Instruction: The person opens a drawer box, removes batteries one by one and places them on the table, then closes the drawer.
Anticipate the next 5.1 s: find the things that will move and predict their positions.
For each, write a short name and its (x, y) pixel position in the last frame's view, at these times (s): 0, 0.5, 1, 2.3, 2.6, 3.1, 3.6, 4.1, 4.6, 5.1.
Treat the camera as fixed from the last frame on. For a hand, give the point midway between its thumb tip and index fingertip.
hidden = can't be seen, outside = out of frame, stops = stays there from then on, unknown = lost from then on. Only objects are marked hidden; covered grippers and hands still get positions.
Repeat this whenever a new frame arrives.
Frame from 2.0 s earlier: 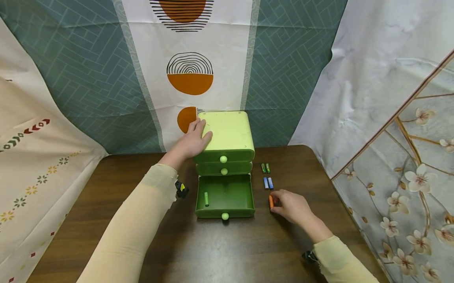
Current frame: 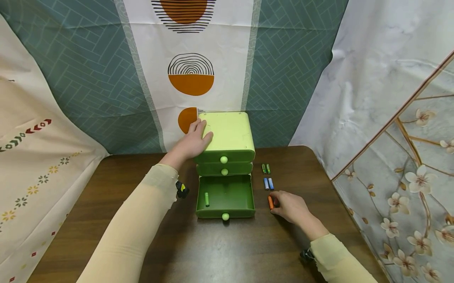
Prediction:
right hand: (269, 206) (269, 205) (269, 201) (245, 197) (238, 196) (227, 195) (218, 195) (211, 197) (206, 200) (203, 201)

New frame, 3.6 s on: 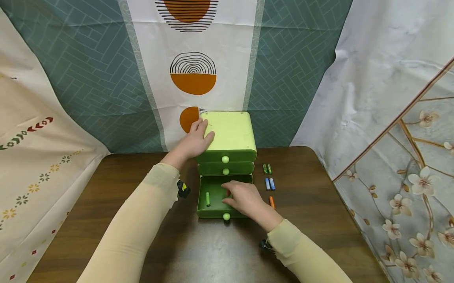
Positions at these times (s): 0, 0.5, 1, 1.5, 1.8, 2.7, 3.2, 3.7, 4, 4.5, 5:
right hand: (219, 195) (212, 196) (207, 200) (204, 201) (204, 200) (205, 201) stops

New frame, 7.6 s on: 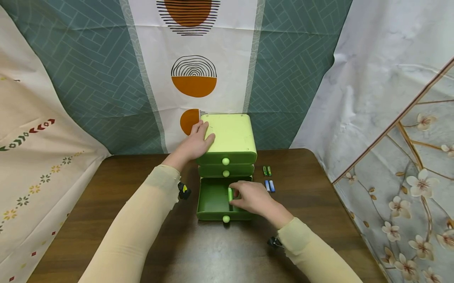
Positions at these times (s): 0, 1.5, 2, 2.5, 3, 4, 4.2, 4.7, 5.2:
light green battery: (231, 195) (261, 194) (271, 196) (278, 199) (280, 203) stops
right hand: (227, 197) (259, 196) (269, 196) (276, 201) (278, 205) (276, 206) (276, 206) (277, 204) (272, 198)

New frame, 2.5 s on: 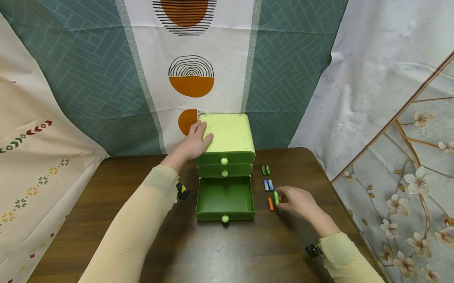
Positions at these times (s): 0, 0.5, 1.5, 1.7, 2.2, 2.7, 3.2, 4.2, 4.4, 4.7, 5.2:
right hand: (275, 200) (276, 204) (275, 205) (275, 205) (276, 204) (271, 197) (259, 202) (236, 216) (230, 219) (225, 221) (224, 223)

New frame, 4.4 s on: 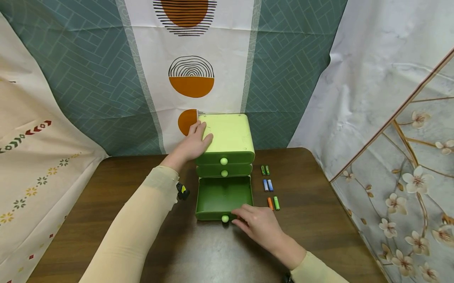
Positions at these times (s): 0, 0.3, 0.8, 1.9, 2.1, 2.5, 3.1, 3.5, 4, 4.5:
green drawer with round knob: (225, 201) (225, 201) (225, 201) (225, 199) (225, 199) (226, 196) (226, 192) (226, 188) (226, 186) (225, 184)
right hand: (230, 219) (226, 221) (224, 222) (224, 219) (224, 217) (225, 213) (225, 207) (225, 202) (224, 197) (224, 192)

